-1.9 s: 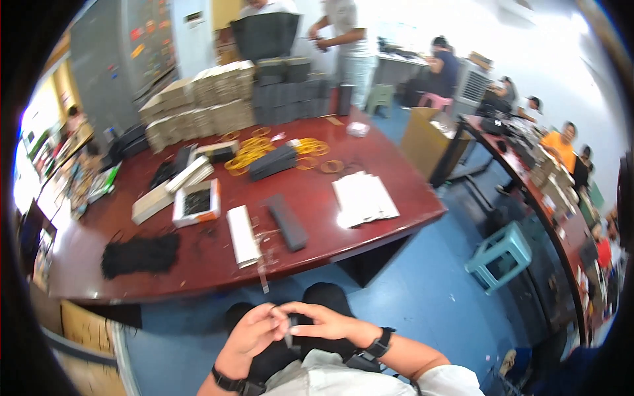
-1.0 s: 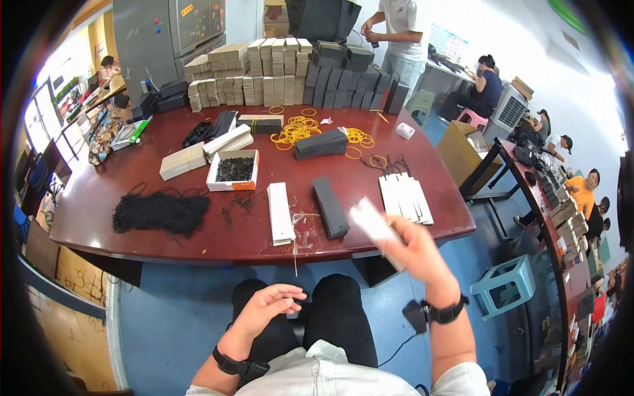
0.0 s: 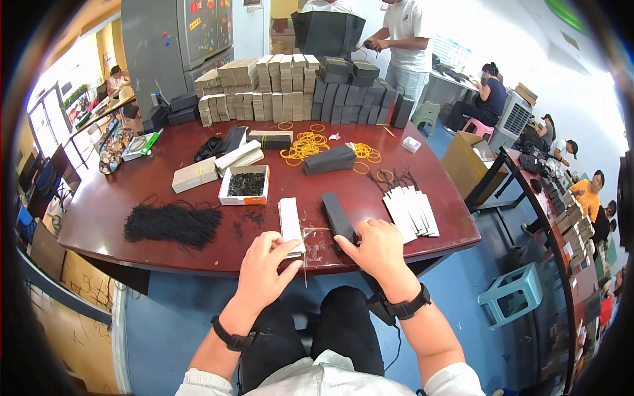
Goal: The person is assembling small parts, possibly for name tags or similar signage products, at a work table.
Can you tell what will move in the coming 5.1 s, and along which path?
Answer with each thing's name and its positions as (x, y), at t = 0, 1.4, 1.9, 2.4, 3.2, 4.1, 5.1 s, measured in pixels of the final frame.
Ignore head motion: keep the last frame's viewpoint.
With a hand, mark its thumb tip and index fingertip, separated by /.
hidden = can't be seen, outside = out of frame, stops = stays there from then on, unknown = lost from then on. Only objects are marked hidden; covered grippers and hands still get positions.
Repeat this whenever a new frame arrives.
white paper tag: (290, 225) hidden (318, 330) (310, 305) (314, 292) (305, 278) (305, 278)
black paper tag: (339, 219) (317, 321) (306, 303) (307, 290) (309, 275) hidden hidden
left hand: (297, 262)/(296, 245) (305, 326)/(307, 319) (307, 324)/(305, 320) (304, 305)/(305, 299) (311, 291)/(312, 283) (248, 241)/(248, 235) (173, 186)/(171, 183)
right hand: (340, 238)/(363, 238) (323, 323)/(337, 319) (310, 308)/(315, 302) (311, 294)/(314, 288) (320, 282)/(320, 281) (323, 306)/(321, 305) (319, 310)/(318, 309)

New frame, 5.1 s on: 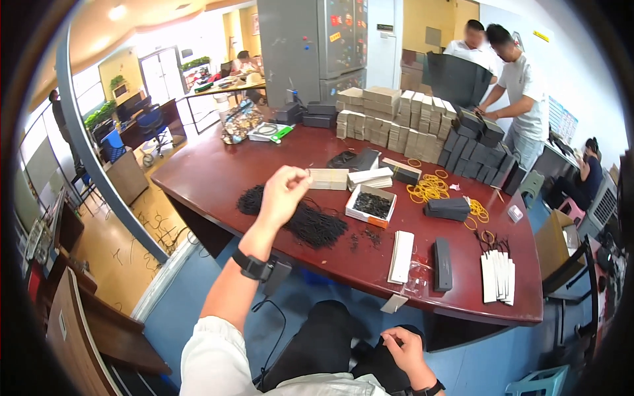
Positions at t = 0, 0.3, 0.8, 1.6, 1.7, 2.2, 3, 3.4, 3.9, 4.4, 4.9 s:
black cord: (310, 180) (284, 129) (308, 186) (361, 301) (355, 304) (371, 316) (391, 332) (394, 333) (389, 332) (391, 334) (395, 335)
left hand: (310, 181)/(307, 178) (291, 136)/(295, 136) (266, 123)/(273, 119) (362, 309)/(365, 305) (339, 289)/(344, 287) (277, 253)/(285, 252) (385, 330)/(391, 331) (387, 333)/(394, 335) (386, 337)/(386, 338) (381, 339)/(386, 332) (391, 335)/(394, 333)
right hand: (386, 336)/(386, 335) (384, 337)/(383, 335) (378, 335)/(377, 332) (364, 321)/(357, 306) (374, 321)/(366, 322) (410, 333)/(402, 334) (401, 335)/(402, 331) (397, 335)/(403, 332) (390, 338)/(390, 330) (406, 332)/(404, 329) (397, 337)/(395, 318)

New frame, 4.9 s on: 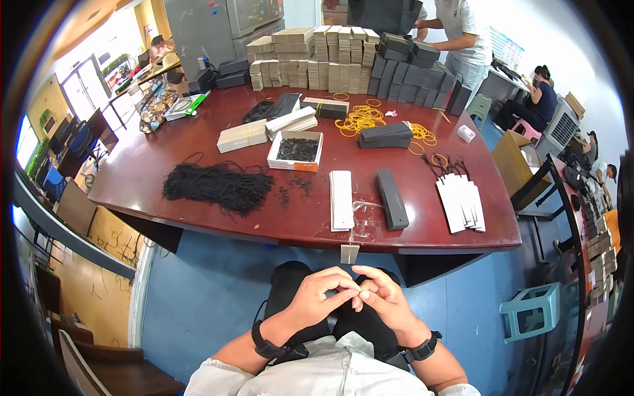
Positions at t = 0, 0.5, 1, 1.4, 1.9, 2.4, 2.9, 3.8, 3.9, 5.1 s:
black cord: (359, 290) (351, 291) (351, 288) (352, 289) (360, 282) (363, 281) (359, 279) (351, 286) (351, 286) (369, 279)
small black safety pin: hidden hidden hidden (308, 204) (355, 284) (360, 282) (353, 283) (349, 286) (349, 286) hidden
left hand: (354, 292)/(356, 288) (296, 201)/(300, 193) (305, 210)/(307, 207) (304, 208)/(301, 207) (352, 289)/(348, 284) (359, 288)/(357, 283) (351, 288)/(348, 286) (345, 286)/(343, 283) (345, 286)/(343, 283) (362, 283)/(362, 282)
right hand: (361, 292)/(353, 271) (360, 291)/(357, 289) (358, 292)/(355, 289) (361, 290)/(358, 288) (366, 281)/(367, 279) (366, 283)/(366, 283) (363, 285)/(364, 282) (356, 290)/(357, 284) (356, 290)/(358, 284) (371, 279)/(373, 279)

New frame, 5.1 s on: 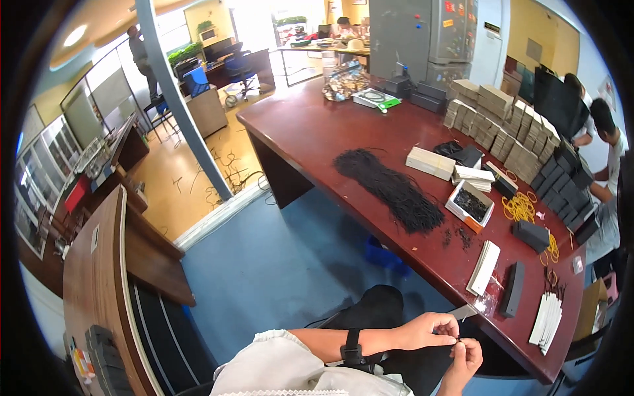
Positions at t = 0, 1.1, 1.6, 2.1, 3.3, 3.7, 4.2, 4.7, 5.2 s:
black cord: (459, 341) (459, 344) (440, 351) (451, 349) (439, 341) (443, 339) (446, 342) (447, 342) (441, 347)
left hand: (454, 341)/(452, 340) (454, 346)/(451, 347) (435, 357)/(436, 352) (448, 350)/(446, 348) (434, 344)/(432, 338) (438, 343)/(436, 339) (439, 346)/(441, 341) (439, 347)/(440, 341) (435, 331)/(439, 329)
right hand: (459, 341)/(459, 342) (446, 347)/(446, 346) (440, 354)/(449, 353) (447, 353)/(450, 349) (436, 349)/(443, 343) (438, 347)/(444, 346) (444, 345)/(442, 347) (445, 346)/(445, 346) (448, 353)/(447, 353)

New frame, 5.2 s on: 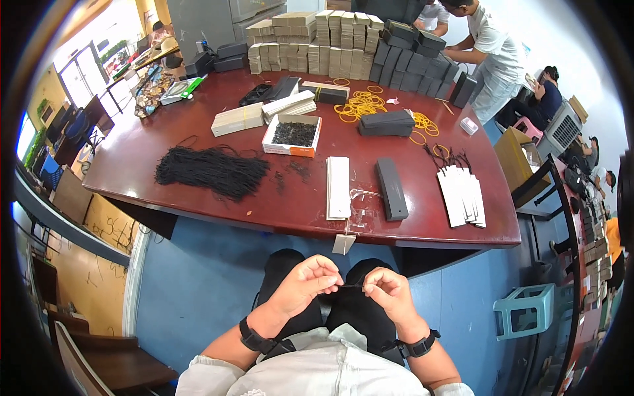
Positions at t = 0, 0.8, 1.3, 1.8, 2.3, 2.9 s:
white paper tag: (344, 244) (344, 244) (344, 244) (344, 244) (341, 256) (341, 301)
black cord: (352, 286) (346, 286) (351, 291) (343, 276) (324, 260) hidden
small black safety pin: (364, 287) (363, 293) (359, 299) hidden hidden hidden
left hand: (331, 277)/(335, 272) (321, 263)/(340, 274) (342, 264)/(349, 278) (332, 261)/(333, 257) (337, 258)/(337, 252) (341, 296)/(335, 292)
right hand: (366, 286)/(366, 287) (368, 293)/(368, 294) (361, 299)/(361, 300) (362, 322)/(364, 323) (356, 314)/(354, 316) (358, 317)/(357, 319)

